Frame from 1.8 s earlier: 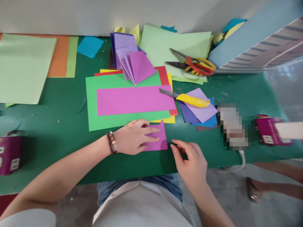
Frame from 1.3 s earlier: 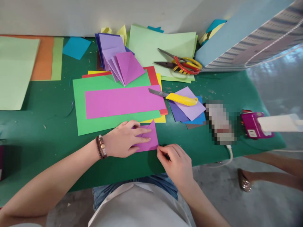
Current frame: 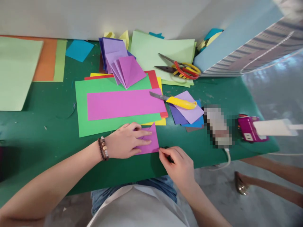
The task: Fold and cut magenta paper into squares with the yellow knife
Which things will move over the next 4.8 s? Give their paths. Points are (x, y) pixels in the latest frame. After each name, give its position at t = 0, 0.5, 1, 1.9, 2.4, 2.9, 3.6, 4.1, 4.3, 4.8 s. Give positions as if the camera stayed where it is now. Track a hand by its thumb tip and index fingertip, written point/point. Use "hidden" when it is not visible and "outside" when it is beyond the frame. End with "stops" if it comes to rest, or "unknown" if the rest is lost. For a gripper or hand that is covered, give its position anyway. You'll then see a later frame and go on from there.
folded magenta paper piece: (145, 141) (146, 140) (148, 140) (165, 169) (167, 173) (154, 131) (136, 124) (141, 126) (139, 126) (141, 133)
yellow utility knife: (174, 101) (174, 101) (174, 101) (174, 101) (174, 101) (174, 101) (178, 102) (173, 124) (171, 125) (173, 141)
left hand: (142, 150)/(151, 144) (142, 150)/(151, 143) (144, 153)/(155, 144) (167, 180)/(173, 184) (170, 188)/(173, 187) (152, 148)/(155, 146) (131, 133)/(132, 130) (135, 134)/(140, 133) (133, 133)/(149, 128) (135, 139)/(154, 137)
right hand: (161, 151)/(160, 154) (160, 152)/(160, 159) (172, 147)/(172, 138) (178, 168)/(177, 160) (183, 167)/(182, 166) (190, 134)/(184, 128) (186, 99)/(176, 100) (167, 125)/(168, 125) (168, 126)/(166, 125) (180, 143)/(166, 138)

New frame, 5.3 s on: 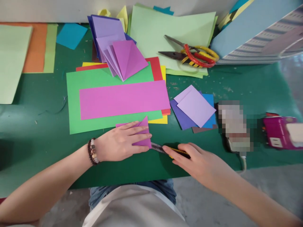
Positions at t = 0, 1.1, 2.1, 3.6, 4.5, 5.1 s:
folded magenta paper piece: (136, 136) (135, 137) (136, 139) (155, 79) (132, 85) (129, 89)
left hand: (137, 147)/(150, 149) (139, 149)/(151, 151) (140, 162)/(154, 149) (179, 78)/(142, 65) (149, 81)/(133, 74) (145, 86)/(127, 79)
right hand: (179, 158)/(164, 147) (186, 159)/(167, 149) (179, 160)/(168, 150) (260, 75)/(252, 64) unknown

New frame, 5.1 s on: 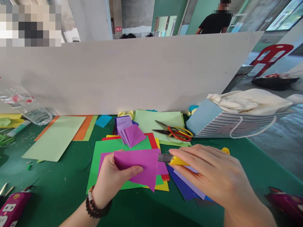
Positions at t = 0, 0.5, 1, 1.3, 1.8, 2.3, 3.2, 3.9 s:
folded magenta paper piece: (138, 166) (136, 168) (138, 168) (137, 168) (137, 168) (137, 166) (127, 219) (122, 167)
yellow utility knife: (181, 160) (184, 162) (182, 163) (185, 162) (185, 162) (186, 162) (223, 219) (187, 183)
left hand: (143, 167)/(137, 161) (141, 169)/(136, 163) (143, 172)/(139, 163) (141, 170)/(137, 165) (142, 172)/(138, 165) (142, 170)/(136, 166) outside/(125, 205) (134, 180)/(136, 169)
right hand: (178, 159)/(173, 153) (182, 159)/(176, 153) (180, 160)/(174, 154) (184, 160)/(177, 155) (183, 159)/(177, 155) (183, 161)/(177, 154) (217, 212)/(210, 204) (187, 185)/(176, 165)

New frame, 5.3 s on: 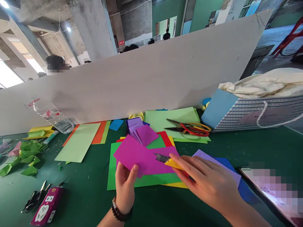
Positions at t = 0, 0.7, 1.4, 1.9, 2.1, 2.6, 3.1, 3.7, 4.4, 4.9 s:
folded magenta paper piece: (134, 156) (138, 166) (138, 166) (139, 166) (139, 171) (139, 171) (136, 171) (141, 173) (149, 175) (143, 174)
yellow utility knife: (174, 164) (173, 163) (173, 164) (174, 164) (174, 165) (173, 166) (174, 165) (174, 167) (181, 163) (171, 165)
left hand: (134, 164)/(130, 158) (139, 169)/(136, 168) (143, 168)/(140, 161) (144, 170)/(138, 160) (140, 169)/(135, 162) (138, 168)/(136, 168) (135, 166)/(134, 169) (138, 171)/(137, 169) (128, 170)/(136, 167) (145, 166)/(145, 164)
right hand: (178, 165)/(172, 155) (177, 165)/(172, 156) (177, 166)/(172, 153) (178, 166)/(173, 154) (177, 167)/(172, 155) (177, 169)/(171, 156) (178, 167)/(174, 157) (177, 169)/(172, 158) (187, 165)/(178, 157) (176, 166)/(168, 157)

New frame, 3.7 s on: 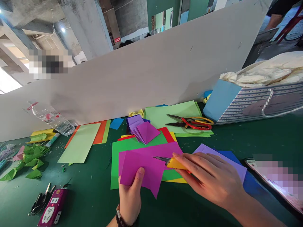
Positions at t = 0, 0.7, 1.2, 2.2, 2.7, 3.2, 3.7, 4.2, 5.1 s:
folded magenta paper piece: (143, 172) (151, 174) (145, 172) (149, 173) (149, 174) (147, 172) (151, 177) stops
yellow utility knife: (176, 164) (183, 160) (173, 161) (175, 161) stops
left hand: (140, 169)/(139, 167) (129, 169)/(138, 165) (146, 164)/(147, 162) (151, 166)/(151, 163) (150, 166)/(149, 163) (147, 166)/(147, 162) (152, 169)/(151, 165) stops
right hand: (179, 165)/(174, 155) (189, 161)/(180, 153) (179, 162)/(169, 154) (178, 163)/(170, 155) (179, 162)/(170, 154) (181, 161)/(174, 153) (179, 163)/(171, 155) stops

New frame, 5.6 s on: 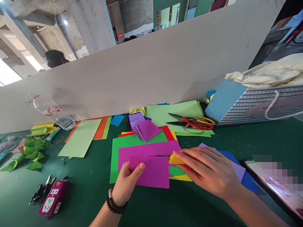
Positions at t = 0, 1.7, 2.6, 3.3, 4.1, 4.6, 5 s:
folded magenta paper piece: (150, 172) (153, 177) hidden (152, 178) (150, 175) (152, 176) (155, 177)
left hand: (144, 164)/(145, 165) (150, 170)/(135, 180) unknown
right hand: (181, 161)/(174, 153) (184, 163)/(176, 157) (181, 165)/(171, 157) (177, 164)/(169, 156) (179, 162)/(170, 153) (177, 165)/(167, 154) (179, 165)/(170, 154)

